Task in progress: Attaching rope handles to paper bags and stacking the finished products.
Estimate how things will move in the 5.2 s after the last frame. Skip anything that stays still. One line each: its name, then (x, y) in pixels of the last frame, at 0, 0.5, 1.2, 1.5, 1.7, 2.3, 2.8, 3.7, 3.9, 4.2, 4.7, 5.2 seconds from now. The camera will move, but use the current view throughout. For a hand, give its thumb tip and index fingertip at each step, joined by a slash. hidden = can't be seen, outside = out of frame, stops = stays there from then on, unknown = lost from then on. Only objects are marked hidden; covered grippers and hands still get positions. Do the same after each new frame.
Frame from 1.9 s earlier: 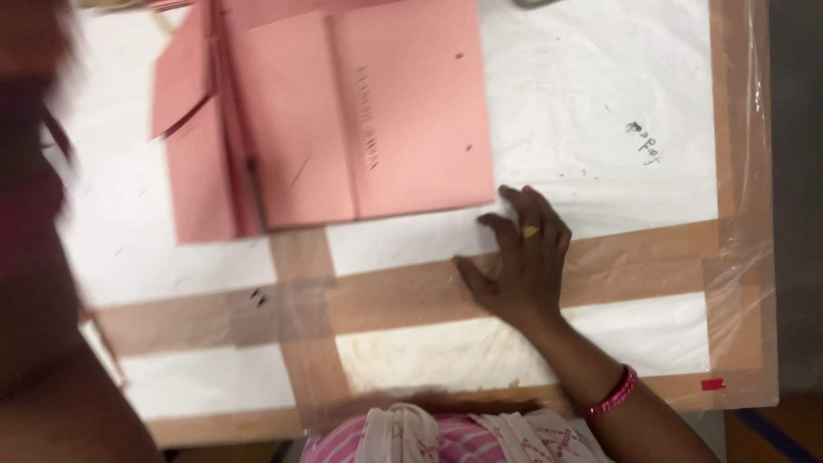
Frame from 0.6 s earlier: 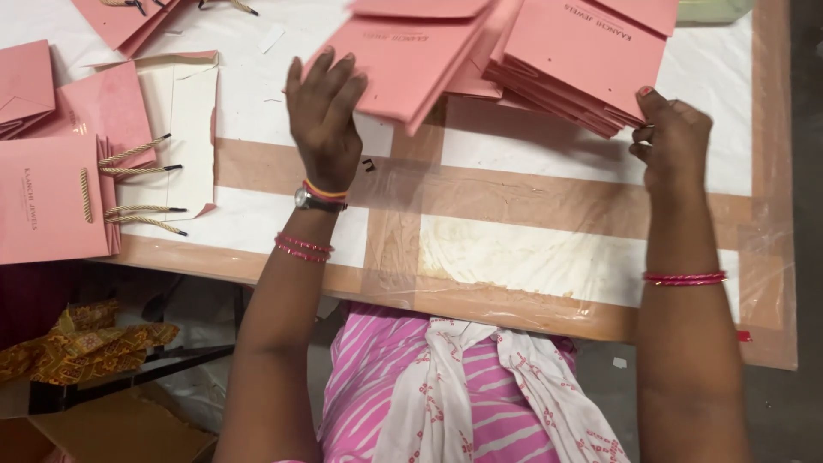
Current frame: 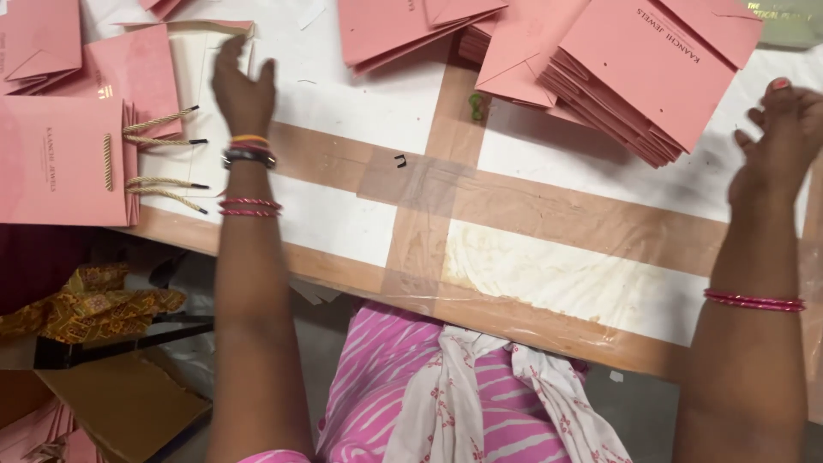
pink paper bag: (411, 23) (419, 8) outside (586, 30) (586, 30) (586, 30) (586, 30) (633, 146) (659, 157) (753, 167) (806, 143) (564, 196)
stack of pink paper bags: (649, 71) (649, 71) (646, 79) (609, 130) (602, 158) (603, 169) (576, 202) (587, 239) (607, 246) (718, 220) stops
gold rope handle: hidden hidden hidden hidden outside (414, 64) (373, 179) (391, 195) stops
left hand: (271, 61)/(242, 36) (434, 44)/(412, 9) outside (443, 17)/outside outside outside (480, 175)/(488, 168) (510, 211)/(503, 174) (522, 229)/(525, 180) (513, 217)/(518, 185) (510, 213)/(516, 187) (478, 183)/(496, 163)
right hand: (773, 91)/(778, 96) (790, 102)/(750, 103) (677, 136)/(688, 126) (622, 200)/(622, 187) (604, 236)/(597, 223) (590, 233)/(581, 243) (587, 230)/(669, 185) (578, 269)/(684, 221) (610, 262)/(717, 220) (698, 269)/(783, 244) outside (637, 272)/(617, 269)

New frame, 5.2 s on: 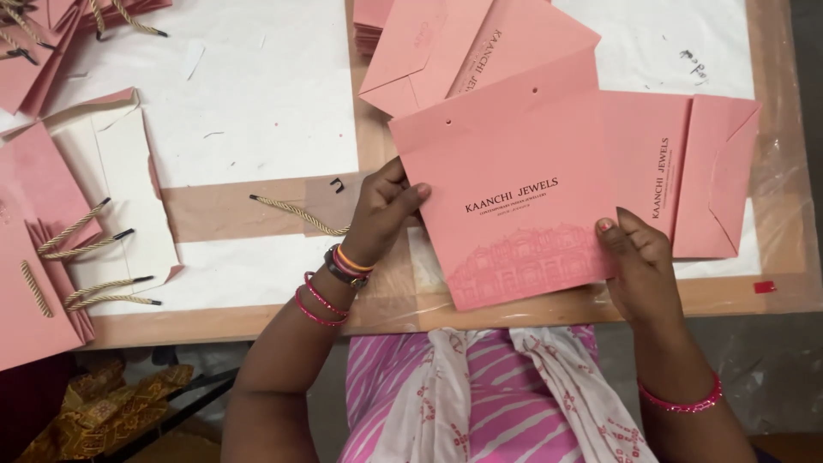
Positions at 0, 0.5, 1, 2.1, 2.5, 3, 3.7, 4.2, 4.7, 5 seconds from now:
pink paper bag: (505, 183) (484, 187) (518, 217) (544, 194) (544, 194) (544, 194) (544, 194) (544, 194) (536, 198) (548, 212)
stack of pink paper bags: (675, 176) (677, 151) (680, 128) stops
gold rope handle: (328, 229) (328, 229) (328, 229) (336, 196) (427, 237) (609, 274) (646, 253) (624, 255) (611, 254) (608, 252)
bunch of gold rope handles: hidden hidden hidden hidden hidden (293, 93) (299, 83) (316, 130) stops
left hand: (419, 189)/(433, 159) (409, 168)/(422, 150) (448, 209)/(427, 128) (389, 180)/(377, 172) (432, 242)/(419, 236) (412, 243)/(399, 216) (344, 45)/(328, 27) (471, 154)/(461, 124) (487, 180)/(493, 157) (495, 210)/(512, 174)
right hand: (608, 224)/(588, 226) (587, 243)/(617, 178) (581, 217)/(599, 166) (501, 234)/(506, 190) (480, 252)/(459, 229) (681, 252)/(664, 241) (605, 219)/(602, 206) (552, 199)/(549, 186) (539, 198)/(536, 190) (536, 205)/(542, 204)

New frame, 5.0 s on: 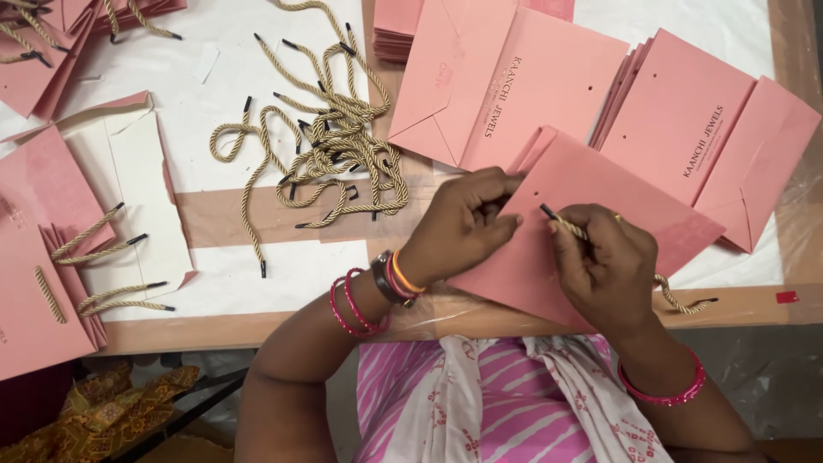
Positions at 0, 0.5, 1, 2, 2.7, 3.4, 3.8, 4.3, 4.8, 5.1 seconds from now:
pink paper bag: (579, 229) (590, 242) (595, 248) (580, 250) (587, 258) (540, 276) (536, 293) (547, 314) (536, 323) (530, 323)
gold rope handle: (637, 268) (630, 284) (625, 293) (613, 280) (616, 267) (564, 266) (585, 283) (584, 289) (572, 280) (560, 280)
left hand: (519, 223)/(536, 187) (533, 236)/(543, 216) (532, 248)/(535, 234) (510, 269)/(514, 236) (495, 265)/(500, 241) (488, 238)/(503, 225) (498, 242)/(498, 233) (522, 267)/(527, 243) (511, 271)/(511, 268) (493, 261)/(496, 260)
right hand: (561, 219)/(566, 217) (562, 244)/(565, 246) (551, 252)/(552, 261) (522, 266)/(528, 263) (512, 258)/(522, 252) (512, 243)/(508, 223) (525, 260)/(515, 233) (539, 271)/(518, 252) (563, 293)/(534, 274) (549, 294)/(502, 274)

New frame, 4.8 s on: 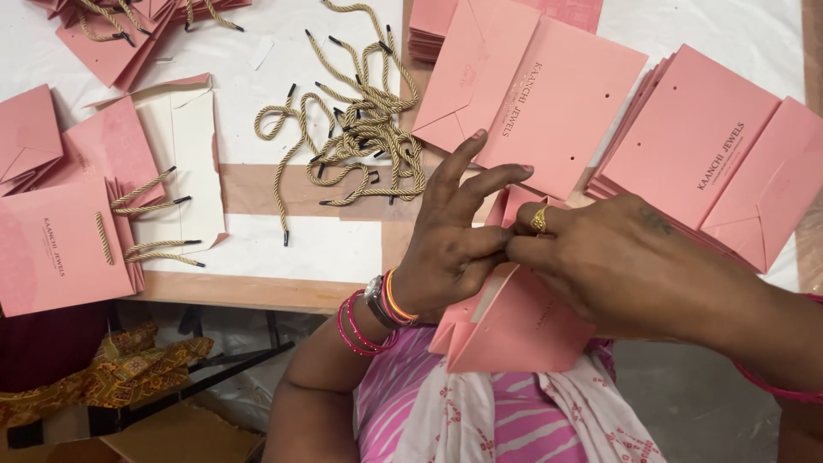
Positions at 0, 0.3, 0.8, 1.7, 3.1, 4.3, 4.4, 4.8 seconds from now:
pink paper bag: (521, 293) (517, 292) (534, 284) (530, 232) (546, 245) (558, 244) stops
gold rope handle: (566, 268) (555, 266) (506, 221) (524, 175) (544, 195) (562, 212) (560, 214) (555, 214)
left hand: (508, 252)/(508, 248) (493, 242)/(494, 240) (407, 170)/(413, 171) (463, 218)/(453, 183) (487, 277)/(484, 248) (504, 305)/(512, 269) stops
right hand: (556, 280)/(531, 258) (542, 278)/(500, 255) (541, 257)/(522, 244) (594, 273)/(574, 258) (536, 279)/(528, 264) (519, 299)/(536, 310) stops

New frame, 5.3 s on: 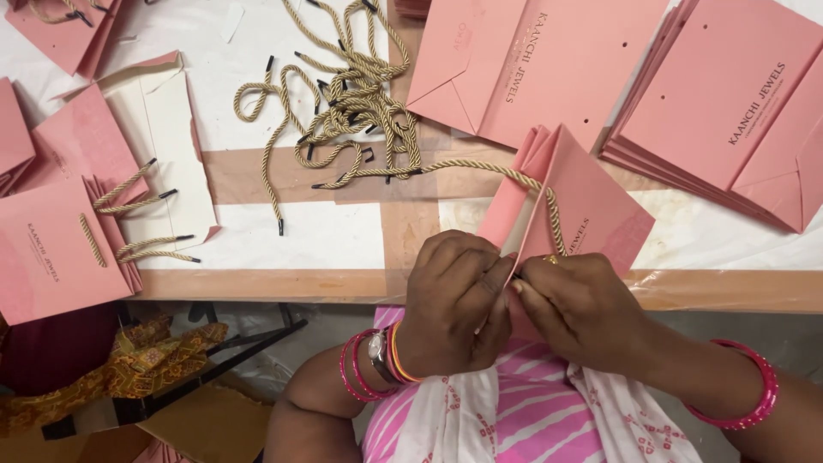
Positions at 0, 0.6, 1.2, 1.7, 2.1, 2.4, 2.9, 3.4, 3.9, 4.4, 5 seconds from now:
pink paper bag: (566, 225) (571, 225) (554, 243) (564, 243) (562, 247) (564, 246) (568, 249) (546, 221) (571, 239) (657, 203) (539, 208)
gold rope handle: (548, 193) (543, 191) (530, 207) (557, 219) (563, 216) (575, 221) (571, 214) (510, 179) (520, 198) (558, 61) (451, 118)
gold rope handle: hidden hidden hidden hidden hidden hidden hidden (378, 177) (378, 177) (381, 175) (375, 267)
left hand: (504, 296)/(514, 255) (502, 296)/(514, 255) (478, 285)/(486, 272) (493, 291)/(490, 283) (462, 266)/(454, 257) (398, 219)/(397, 215) (471, 271)/(477, 247) (376, 185)/(355, 151) (475, 243)/(468, 213) (379, 183)/(367, 154) (408, 263)/(413, 248)
right hand: (516, 291)/(531, 293) (514, 288)/(528, 291) (495, 302)/(504, 256) (530, 341)/(497, 292) (529, 315)/(517, 291) (555, 309)/(540, 286) (531, 282)/(518, 267) (613, 209)/(638, 155) (631, 245)/(659, 198) (688, 336)/(692, 294) (539, 335)/(557, 274)

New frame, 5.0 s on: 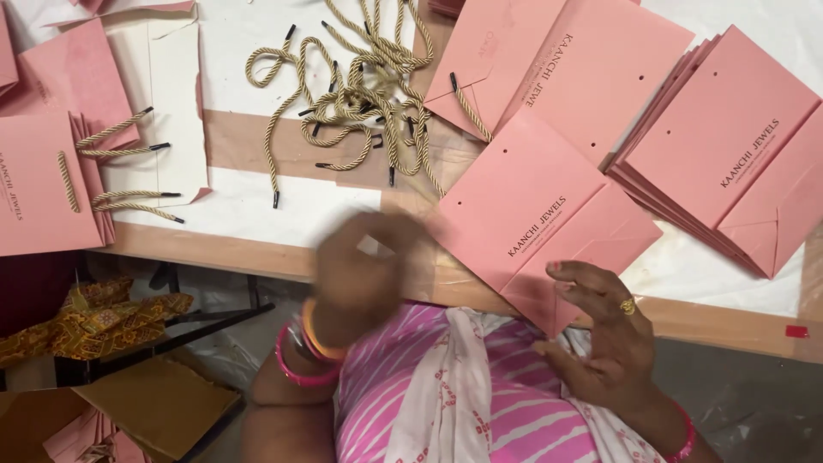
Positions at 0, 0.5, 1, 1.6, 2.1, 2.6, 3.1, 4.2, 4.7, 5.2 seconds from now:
pink paper bag: (540, 221) (540, 221) (540, 221) (541, 231) (542, 248) (540, 244) (537, 249) (549, 265) (546, 266) (525, 262)
gold rope handle: (473, 116) (473, 116) (473, 116) (464, 108) (481, 136) (485, 140) (473, 147) (478, 162) (489, 161) (503, 153)
gold rope handle: (379, 251) (621, 339) (558, 280) (586, 219) (555, 213) (550, 226) (541, 237) (572, 270) (560, 245) (542, 256)
left hand: (410, 252)/(418, 238) (480, 318)/(493, 314) (516, 269)/(523, 264) (498, 179)/(496, 145) (509, 216)/(520, 193) (509, 226)/(526, 201) (511, 225)/(514, 213) (508, 237)/(516, 218) (503, 224)/(521, 220) (491, 221)/(499, 214)
right hand: (524, 342)/(552, 285) (692, 362)/(680, 330) (531, 282)/(531, 260) (562, 201)/(562, 192) (542, 199)/(549, 200) (537, 221)/(547, 218) (526, 235)/(536, 239) (520, 234)/(524, 235) (530, 230)/(548, 218) (517, 274)/(507, 216)

